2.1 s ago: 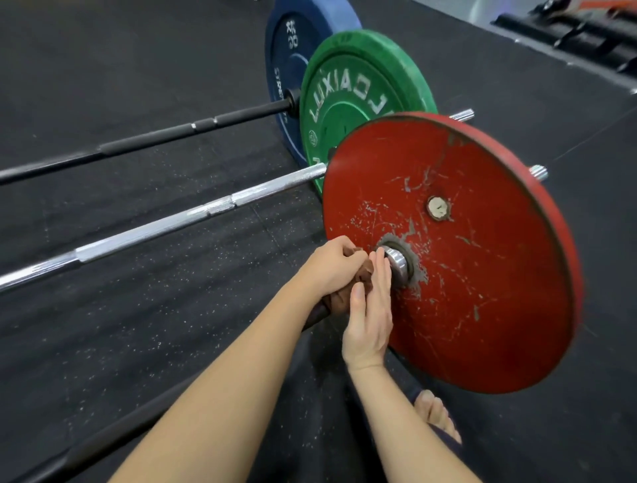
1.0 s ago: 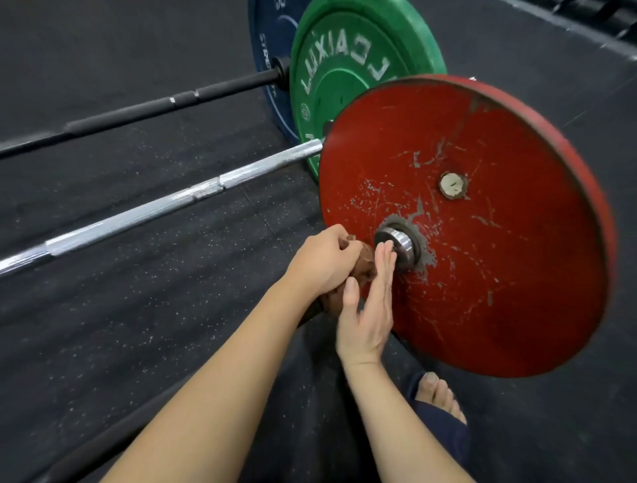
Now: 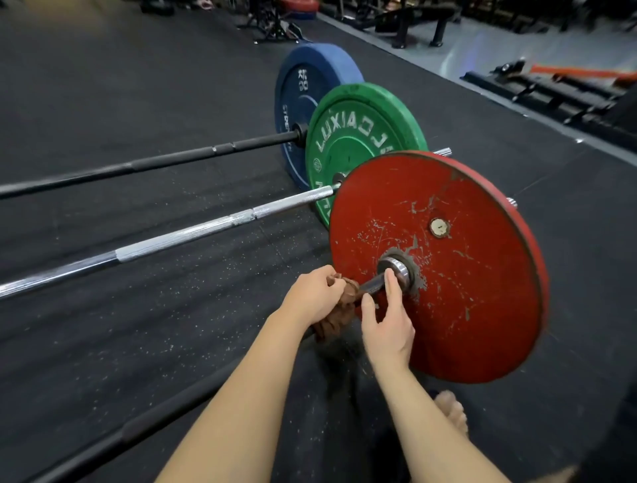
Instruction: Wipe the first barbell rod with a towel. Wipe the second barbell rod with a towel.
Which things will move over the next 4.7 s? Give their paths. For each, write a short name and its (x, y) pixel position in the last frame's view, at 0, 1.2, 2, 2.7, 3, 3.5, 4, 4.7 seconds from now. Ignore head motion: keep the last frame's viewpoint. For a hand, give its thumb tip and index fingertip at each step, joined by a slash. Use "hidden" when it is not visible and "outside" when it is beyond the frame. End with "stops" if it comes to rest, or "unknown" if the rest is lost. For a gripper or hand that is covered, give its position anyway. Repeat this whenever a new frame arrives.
brown towel: (337, 308) (379, 162) (523, 181) (518, 210) (506, 217) (500, 221) (483, 233) (479, 238)
left hand: (339, 276)/(340, 283) (321, 120)/(388, 148) (544, 116)/(489, 157) (490, 169)/(453, 186) (491, 167)/(458, 184) (490, 162)/(458, 177) stops
right hand: (367, 295)/(390, 267) (367, 135)/(379, 144) (539, 161)/(535, 165) (528, 200)/(533, 197) (515, 210)/(517, 208) (507, 214)/(511, 211) (488, 225)/(494, 224) (478, 231)/(483, 231)

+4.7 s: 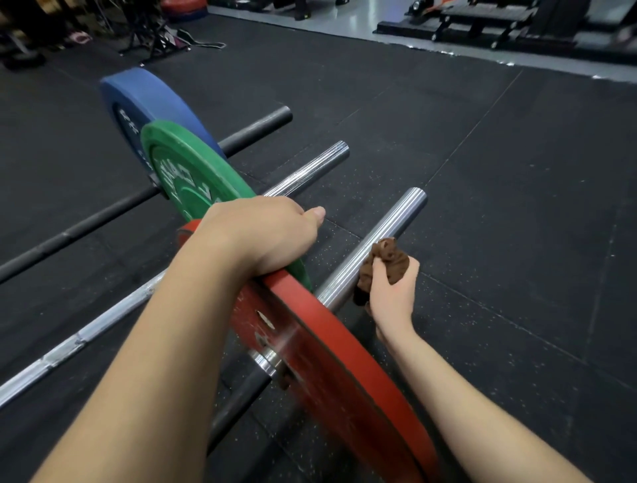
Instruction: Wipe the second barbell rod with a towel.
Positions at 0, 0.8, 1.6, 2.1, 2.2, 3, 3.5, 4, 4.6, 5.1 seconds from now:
brown towel: (382, 267) (405, 187) (403, 194) (396, 203) (388, 222) (353, 262) (335, 290) (392, 185) (370, 231) (342, 258)
left hand: (321, 202)/(305, 225) (322, 205)/(300, 230) (315, 207)/(282, 236) (308, 205)/(285, 227) (307, 205)/(285, 227) (315, 201)/(285, 226) (321, 198)/(286, 227) (321, 211)/(289, 232) (321, 214)/(297, 234) (308, 204)/(294, 229)
right hand: (378, 259)/(386, 256) (395, 195)/(406, 183) (397, 201)/(405, 191) (390, 213)/(395, 205) (379, 240)/(381, 221) (351, 270)/(347, 251) (315, 315)/(317, 290) (383, 192)/(396, 175) (339, 230)/(367, 230) (312, 253)/(344, 255)

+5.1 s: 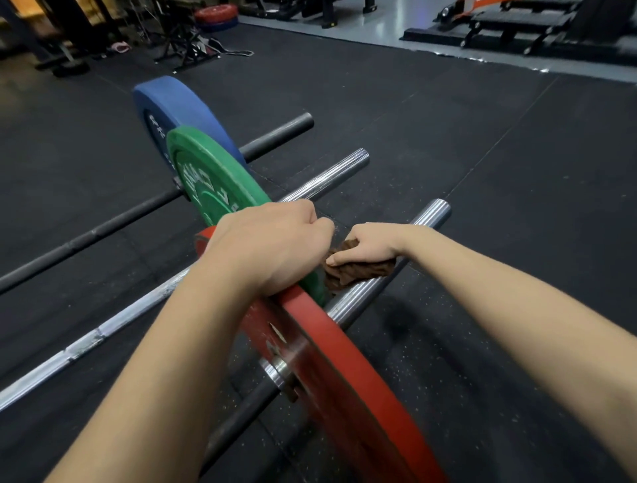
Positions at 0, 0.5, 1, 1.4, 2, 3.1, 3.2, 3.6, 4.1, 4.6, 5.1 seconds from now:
brown towel: (356, 268) (354, 293) (342, 291) (447, 225) (452, 232) (446, 235) (441, 240) (429, 251) (394, 288) (372, 323) (355, 343)
left hand: (322, 213)/(306, 238) (340, 219)/(321, 244) (331, 213)/(317, 240) (329, 210)/(305, 241) (329, 209)/(306, 243) (361, 216)/(308, 245) (362, 217)/(309, 245) (359, 213)/(306, 244) (351, 209)/(302, 242) (346, 210)/(302, 243) (344, 210)/(305, 241)
right hand: (326, 261)/(359, 264) (327, 276)/(351, 281) (325, 297)/(345, 298) (483, 210)/(470, 216) (471, 219)/(449, 217) (458, 221)/(439, 221) (455, 227)/(437, 226) (443, 237)/(424, 235) (411, 266)/(392, 264) (384, 292)/(364, 292) (355, 335)/(349, 350)

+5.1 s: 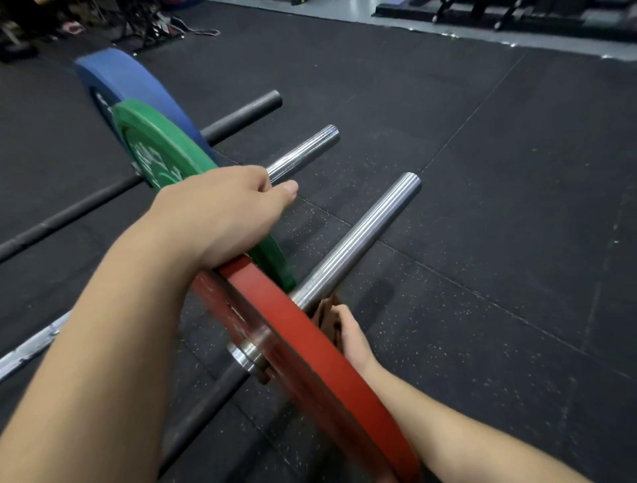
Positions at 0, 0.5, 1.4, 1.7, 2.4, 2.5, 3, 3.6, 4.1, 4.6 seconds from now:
brown towel: (327, 321) (353, 295) hidden hidden hidden hidden hidden outside outside (54, 213)
right hand: (328, 313)/(321, 327) (368, 271)/(349, 269) unknown

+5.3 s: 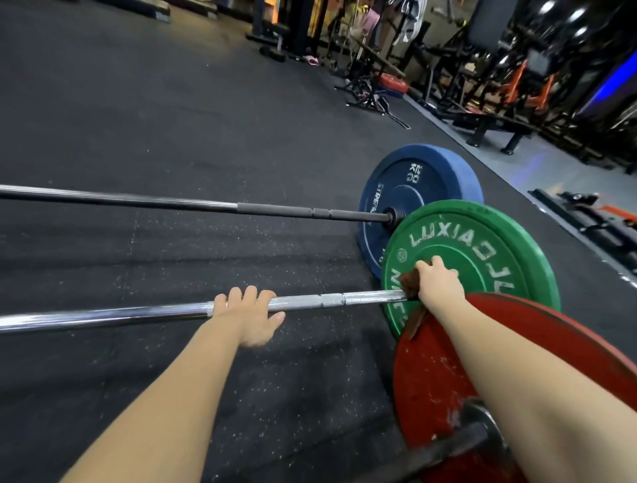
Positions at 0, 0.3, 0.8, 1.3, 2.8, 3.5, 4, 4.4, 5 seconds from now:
brown towel: (411, 285) (410, 290) (403, 290) (397, 285) (355, 292) (330, 289) (335, 281) (327, 292) (311, 287)
left hand: (280, 308)/(271, 294) (277, 311)/(270, 293) (279, 306)/(269, 294) (280, 306)/(269, 294) (273, 305)/(270, 296) (246, 296)/(246, 290) (224, 295)/(217, 302) stops
right hand: (430, 283)/(423, 270) (408, 287)/(424, 276) (412, 283)/(417, 277) (406, 284)/(410, 278) (350, 289)/(350, 281) (326, 286)/(326, 278) (331, 282)/(336, 277) (311, 290)/(324, 289) (295, 281)/(310, 289)

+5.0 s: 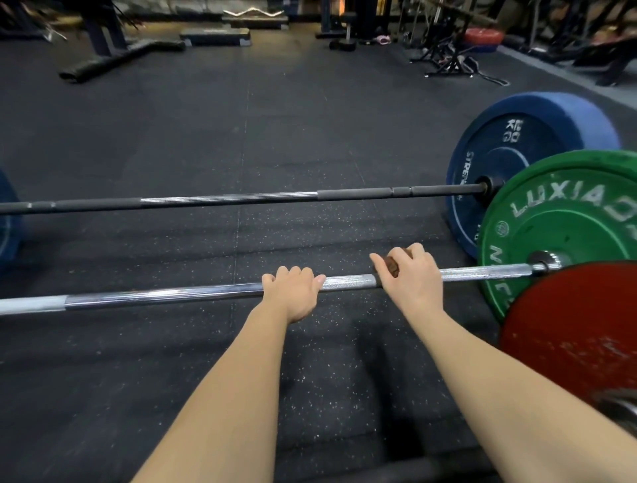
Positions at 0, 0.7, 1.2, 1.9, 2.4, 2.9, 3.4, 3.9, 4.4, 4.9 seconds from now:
brown towel: (393, 265) (403, 263) (408, 271) (343, 274) (327, 271) (371, 271) (300, 276) (299, 272) (334, 273) (230, 277)
left hand: (309, 273)/(307, 283) (303, 275)/(306, 280) (304, 278)/(308, 284) (287, 285)/(274, 283) (283, 284)/(272, 284) (276, 281)/(272, 284) (228, 278)/(224, 299) (231, 280)/(224, 290) (230, 280)/(226, 290) (180, 275)/(197, 284)
right hand: (376, 259)/(393, 267) (392, 256)/(406, 261) (395, 262)/(406, 262) (330, 268)/(343, 270) (315, 268)/(329, 273) (361, 259)/(370, 264) (287, 269)/(299, 269) (289, 267)/(305, 270) (322, 261)/(335, 264) (223, 278)/(239, 278)

